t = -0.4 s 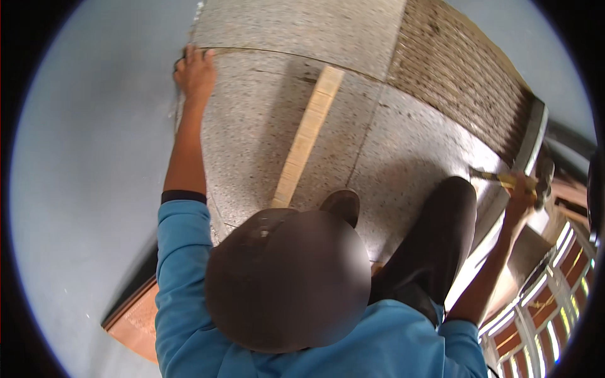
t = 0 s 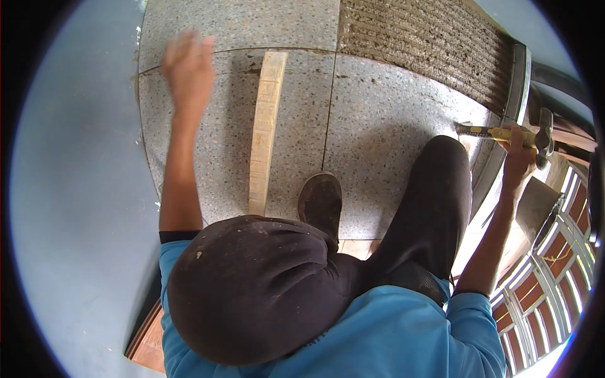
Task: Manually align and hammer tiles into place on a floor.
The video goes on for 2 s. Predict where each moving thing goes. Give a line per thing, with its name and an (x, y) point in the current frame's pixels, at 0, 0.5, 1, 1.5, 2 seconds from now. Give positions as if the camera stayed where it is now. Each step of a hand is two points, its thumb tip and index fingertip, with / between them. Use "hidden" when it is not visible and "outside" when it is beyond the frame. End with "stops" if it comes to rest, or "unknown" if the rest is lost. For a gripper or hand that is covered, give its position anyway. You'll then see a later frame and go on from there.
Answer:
hammer with yellow and black handle: (512, 135) (512, 140) (511, 141) (506, 123) (494, 120)
left hand: (212, 45)/(196, 33) (341, 81)/(330, 51) (339, 79)/(329, 52) (297, 31)/(273, 5) (297, 43)/outside
right hand: (507, 135)/(510, 121) (513, 134)/(508, 130) (515, 134)/(510, 130) (510, 118)/(500, 110) (497, 110)/(493, 107)

